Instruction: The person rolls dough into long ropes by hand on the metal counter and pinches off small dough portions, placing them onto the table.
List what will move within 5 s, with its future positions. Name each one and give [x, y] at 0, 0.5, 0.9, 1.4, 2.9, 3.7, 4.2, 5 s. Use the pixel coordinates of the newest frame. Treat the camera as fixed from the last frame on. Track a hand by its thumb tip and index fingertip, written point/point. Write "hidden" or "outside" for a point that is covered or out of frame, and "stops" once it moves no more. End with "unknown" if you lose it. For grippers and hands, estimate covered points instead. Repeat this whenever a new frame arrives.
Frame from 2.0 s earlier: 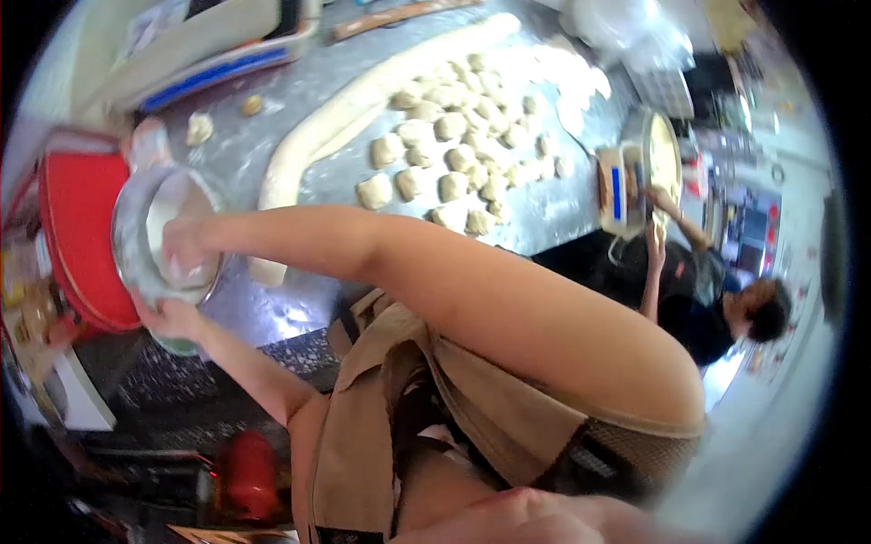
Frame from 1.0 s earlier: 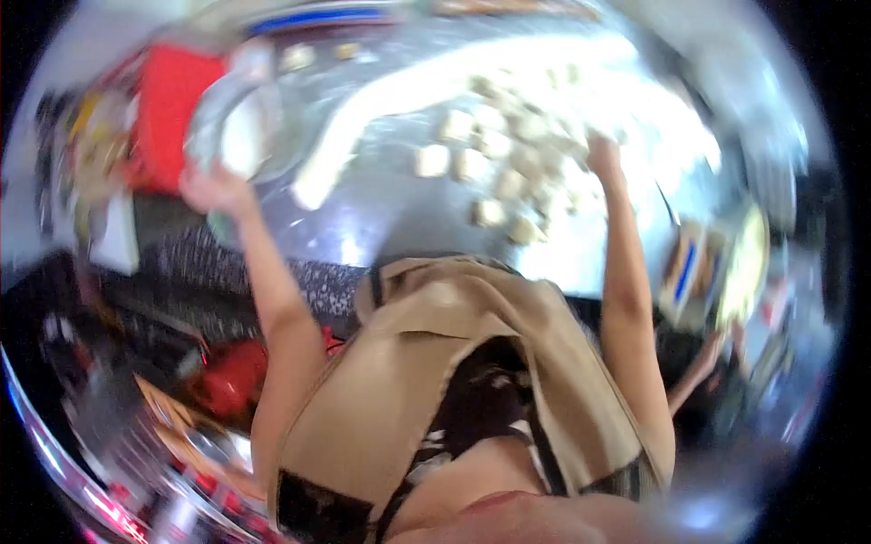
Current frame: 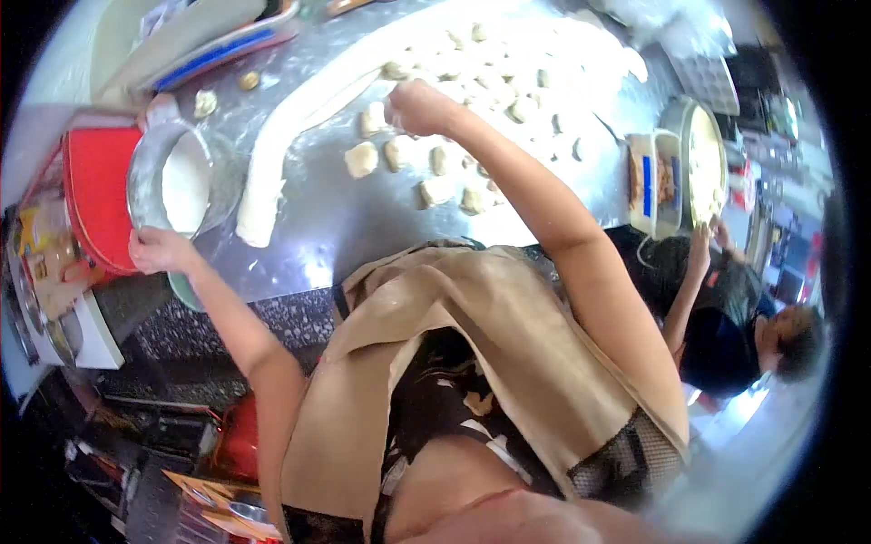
long dough rope: [347, 65] [347, 65] [347, 65] [347, 65] [407, 25] [433, 237] [439, 228] [439, 228]
pile of small dough portions: [470, 109] [470, 109] [470, 109] [473, 118] [459, 122] [459, 122] [451, 115] [440, 79]
left hand: [143, 227]/[136, 231] [255, 200]/[239, 193] [336, 181]/[323, 164] [458, 183]/[455, 156] [341, 84]/[328, 56] [381, 235]/[385, 212] [437, 130]/[440, 96] [375, 70]/[369, 45]
right hand: [376, 108]/[378, 106] [540, 164]/[534, 156] [503, 187]/[495, 180] [553, 141]/[569, 125] outside [572, 201]/[568, 182] [439, 75]/[432, 41] [417, 51]/[410, 28]

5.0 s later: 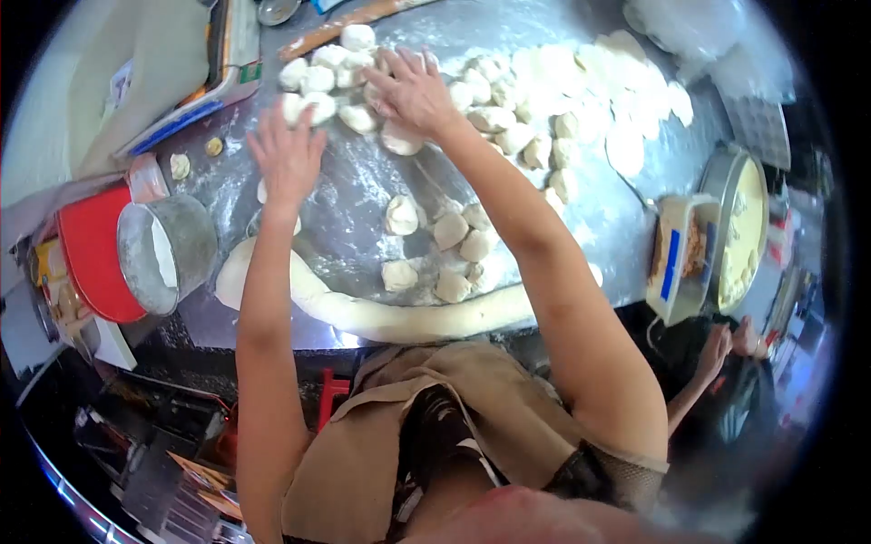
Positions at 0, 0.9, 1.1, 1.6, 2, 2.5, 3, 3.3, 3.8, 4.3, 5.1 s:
long dough rope: [395, 322] [395, 322] [395, 322] [395, 322] [395, 322] [395, 322] [414, 327] [406, 341] [446, 331] [487, 321] [389, 318]
pile of small dough portions: [429, 129] [379, 109] [365, 125] [350, 131] [337, 144] [317, 125] [306, 174] stops
left hand: [330, 141]/[320, 111] [389, 110]/[384, 80] [383, 187]/[371, 153] [371, 167]/[382, 142] [458, 271]/[473, 258] [358, 178]/[368, 153] [396, 345]/[407, 312] [380, 350]/[388, 341] [480, 256]/[506, 233] [596, 247]/[610, 220] [325, 318]/[332, 292]
right hand: [380, 112]/[370, 82] [416, 72]/[411, 43] [407, 144]/[402, 106] [441, 125]/[454, 97] [485, 226]/[489, 186] [421, 132]/[422, 97] [493, 324]/[493, 288] [502, 336]/[505, 330] [501, 339]/[516, 319] [533, 310]/[545, 290] [432, 312]/[447, 284]

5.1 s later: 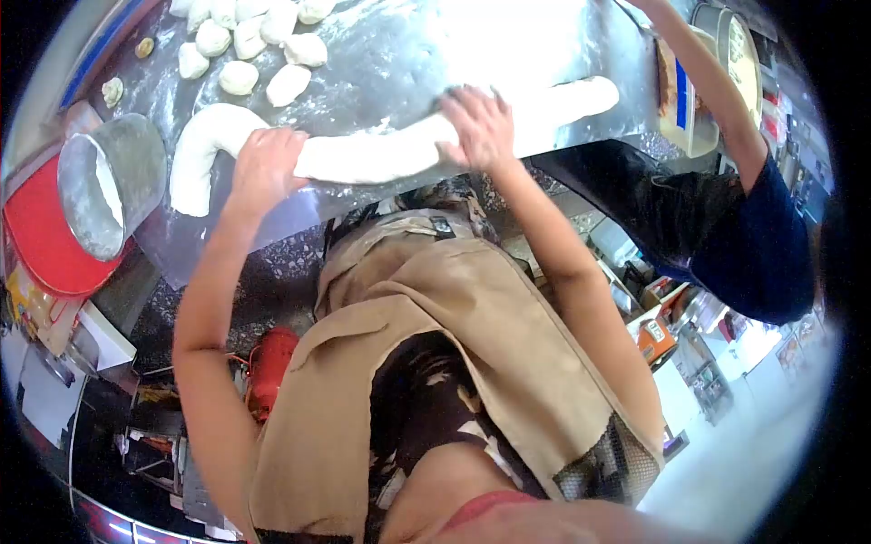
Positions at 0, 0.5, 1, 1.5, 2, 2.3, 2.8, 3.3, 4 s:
long dough rope: [381, 155] [403, 127] [460, 129] [454, 123] [349, 81] [403, 131] [400, 148] [355, 96] [457, 50]
left hand: [301, 180]/[302, 141] [362, 139]/[329, 97] [400, 141]/[387, 108] [394, 137]/[378, 102] [443, 42]/[439, 34] [383, 142]/[369, 103] [358, 169]/[347, 122] [341, 124]/[336, 85] [438, 183]/[441, 137]
right hand: [433, 133]/[444, 98] [475, 107]/[490, 76] [542, 93]/[552, 64] [583, 97]/[590, 73] outside [426, 128]/[432, 85] [447, 125]/[463, 85] [364, 97]/[367, 56] [602, 176]/[585, 159]

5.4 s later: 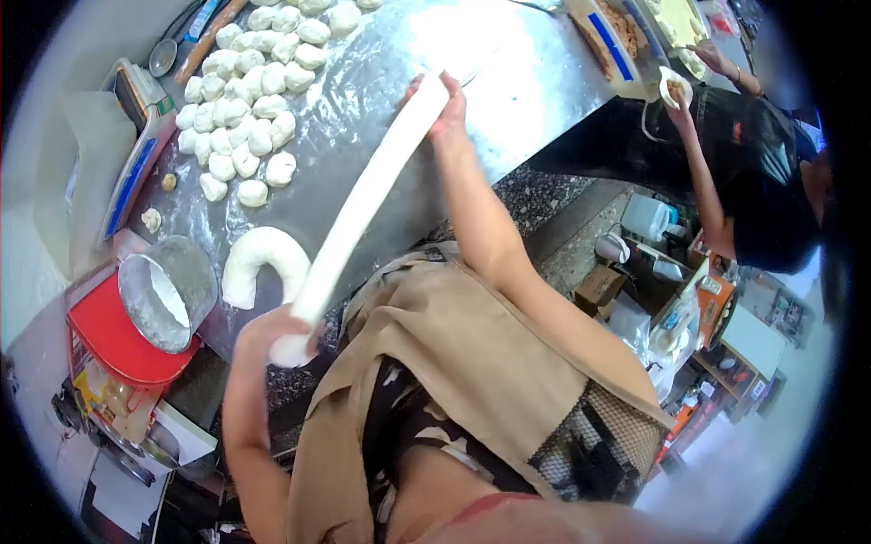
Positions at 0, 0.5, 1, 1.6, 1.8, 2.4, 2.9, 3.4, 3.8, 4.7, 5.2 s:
long dough rope: [357, 211] [304, 204] [429, 162] [359, 194] [365, 213] [376, 189] [377, 169] [363, 137] [355, 110] [363, 139] [352, 129]
left hand: [304, 331]/[320, 322] [398, 160]/[371, 117] [432, 196]/[418, 174] [387, 159]/[388, 166] [384, 193]/[387, 199] [350, 262]/[343, 255] [319, 242]/[294, 225] [354, 139]/[332, 123] [327, 154]/[300, 141] [283, 241]/[260, 241] [404, 80]/[383, 62]
right hand: [447, 71]/[423, 73] [467, 65]/[444, 61] outside [405, 107]/[385, 125] [391, 96]/[377, 103] [493, 22]/[478, 24] [516, 43]/[528, 44] [369, 119]/[367, 86] [381, 73]/[386, 43] [437, 86]/[434, 58] [418, 60]/[427, 31]

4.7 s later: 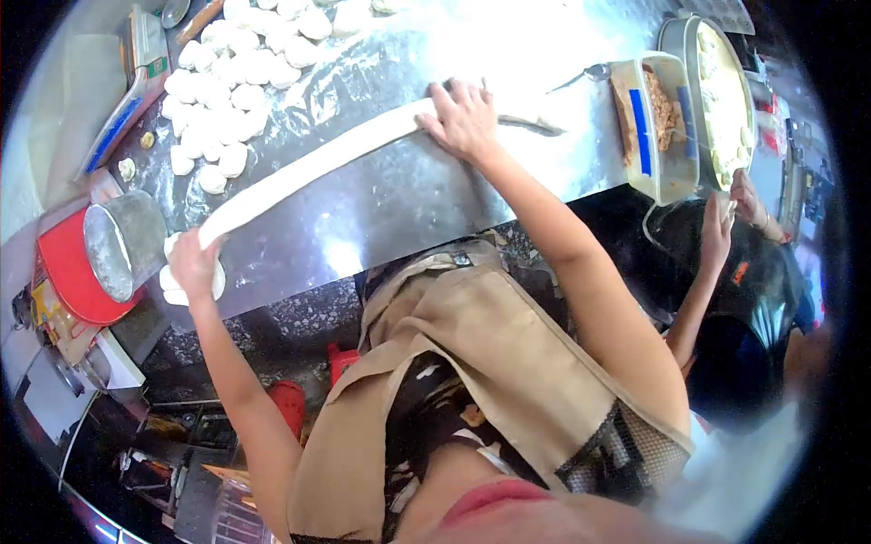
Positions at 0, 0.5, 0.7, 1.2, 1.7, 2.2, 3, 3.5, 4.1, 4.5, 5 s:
long dough rope: [333, 154] [330, 136] [400, 129] [381, 123] [361, 127] [316, 117] [313, 234] [275, 161] [255, 262] [246, 274] [259, 251]
left hand: [229, 236]/[208, 230] [390, 105]/[374, 79] [389, 152]/[377, 119] [352, 158]/[336, 127] [320, 179]/[299, 149] [302, 115]/[292, 101] [298, 259]/[278, 226] [278, 183]/[258, 158] [259, 296]/[262, 284] [229, 321]/[233, 304] [193, 331]/[189, 314]
right hand: [421, 123]/[430, 89] [409, 88]/[433, 56] [440, 136]/[464, 97] [485, 137]/[503, 100] [520, 130]/[528, 101] [387, 44]/[405, 31] [443, 194]/[454, 163] [383, 145]/[387, 147] [290, 183]/[289, 192] [351, 152]/[349, 156] [439, 118]/[417, 115]

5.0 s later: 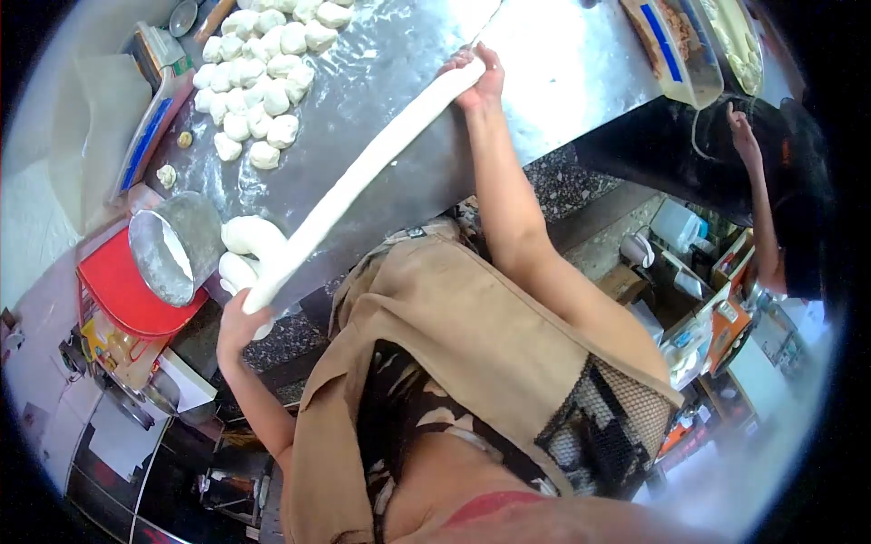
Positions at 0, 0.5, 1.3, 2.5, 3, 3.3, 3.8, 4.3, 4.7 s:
long dough rope: [333, 204] [345, 175] [414, 181] [366, 198] [361, 196] [344, 196] [357, 192] [359, 198] [350, 199]
small dough portion: hidden hidden hidden [485, 25] outside outside outside stops
left hand: [268, 312]/[261, 297] [443, 119]/[406, 79] [472, 174]/[454, 167] [511, 74]/[484, 41] [484, 56]/[467, 45] [464, 50]/[454, 52] [492, 63]/[463, 48] [485, 71]/[471, 58] [478, 54]/[461, 48]
right hand: [485, 48]/[463, 50] [442, 66]/[435, 69] [508, 2]/[491, 4] [457, 42]/[463, 17] [449, 41]/[458, 32] outside [468, 51]/[466, 33] [451, 41]/[457, 35] [464, 76]/[448, 53]

